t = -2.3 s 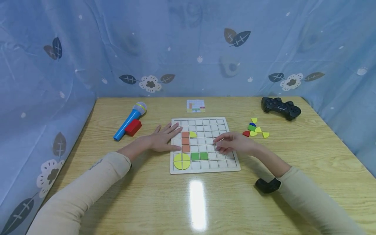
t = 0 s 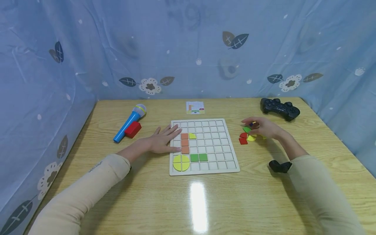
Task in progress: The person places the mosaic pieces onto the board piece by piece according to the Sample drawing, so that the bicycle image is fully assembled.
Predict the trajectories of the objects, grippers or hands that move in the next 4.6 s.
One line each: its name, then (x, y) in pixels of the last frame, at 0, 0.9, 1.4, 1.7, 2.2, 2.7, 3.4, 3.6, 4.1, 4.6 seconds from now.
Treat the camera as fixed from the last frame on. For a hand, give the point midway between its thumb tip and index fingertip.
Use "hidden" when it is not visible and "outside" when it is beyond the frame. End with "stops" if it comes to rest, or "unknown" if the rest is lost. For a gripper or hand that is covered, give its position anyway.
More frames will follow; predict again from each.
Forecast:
green square mosaic piece: (247, 130) (245, 128) (244, 127) (240, 131) (227, 144) (215, 154) (211, 157) stops
right hand: (247, 127) (244, 127) (246, 125) (242, 129) (230, 143) (217, 153) (215, 153) (223, 145) (250, 118) (256, 118)

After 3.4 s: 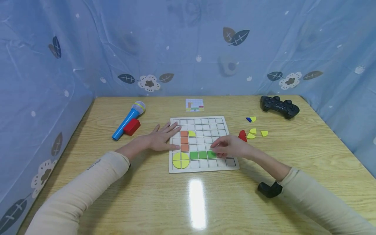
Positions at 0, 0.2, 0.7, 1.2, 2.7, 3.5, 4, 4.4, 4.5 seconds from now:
blue semicircle mosaic piece: (248, 119) (248, 119) (248, 119) (248, 119) (246, 122) (226, 142) (213, 158) (206, 163) (204, 162)
right hand: (215, 151) (222, 143) (250, 116) (256, 116) (247, 120) (230, 143) (217, 158) (209, 163) (207, 163)

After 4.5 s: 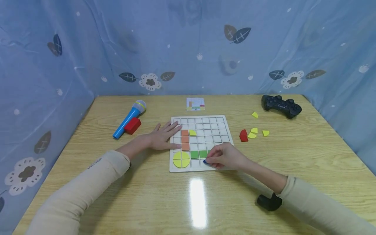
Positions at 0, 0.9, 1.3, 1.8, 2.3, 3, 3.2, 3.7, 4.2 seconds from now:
right hand: (208, 162) (205, 159) (224, 146) (258, 130) (259, 130) (250, 136) stops

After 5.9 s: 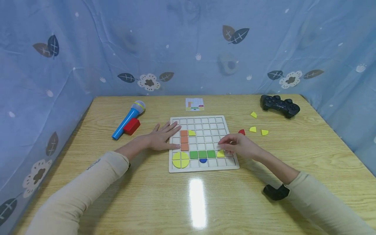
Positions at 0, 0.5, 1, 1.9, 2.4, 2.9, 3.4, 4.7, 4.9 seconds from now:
yellow quarter-circle mosaic piece: (253, 129) (253, 129) (253, 129) (253, 129) (254, 129) (247, 131) (241, 139) (227, 157) (223, 158)
right hand: (221, 147) (219, 149) (239, 127) (255, 127) (254, 129) (250, 131) (241, 139) (228, 159) (226, 160)

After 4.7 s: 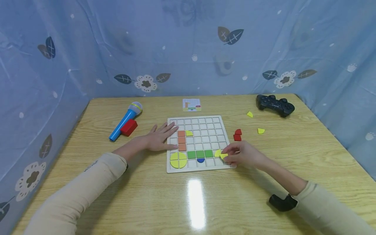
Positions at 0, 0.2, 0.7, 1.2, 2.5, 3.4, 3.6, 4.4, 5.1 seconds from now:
yellow quarter-circle mosaic piece: (261, 131) (261, 131) (261, 131) (261, 131) (256, 129) (254, 129) (251, 128) (232, 145) (224, 152)
right hand: (225, 158) (223, 159) (221, 158) (221, 156) (260, 126) (252, 128) (252, 128) (234, 146) (227, 152)

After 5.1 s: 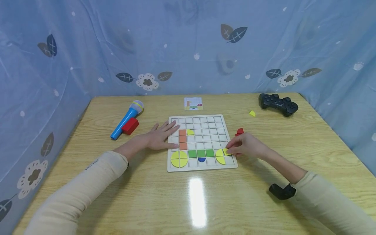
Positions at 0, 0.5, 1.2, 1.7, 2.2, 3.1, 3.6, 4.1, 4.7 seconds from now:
yellow quarter-circle mosaic piece: (253, 114) (253, 114) (253, 114) (253, 114) (251, 114) (252, 115) (248, 117) (240, 130) (231, 155)
right hand: (229, 152) (229, 146) (258, 116) (256, 113) (252, 112) (252, 113) (251, 114) (243, 129) (235, 153)

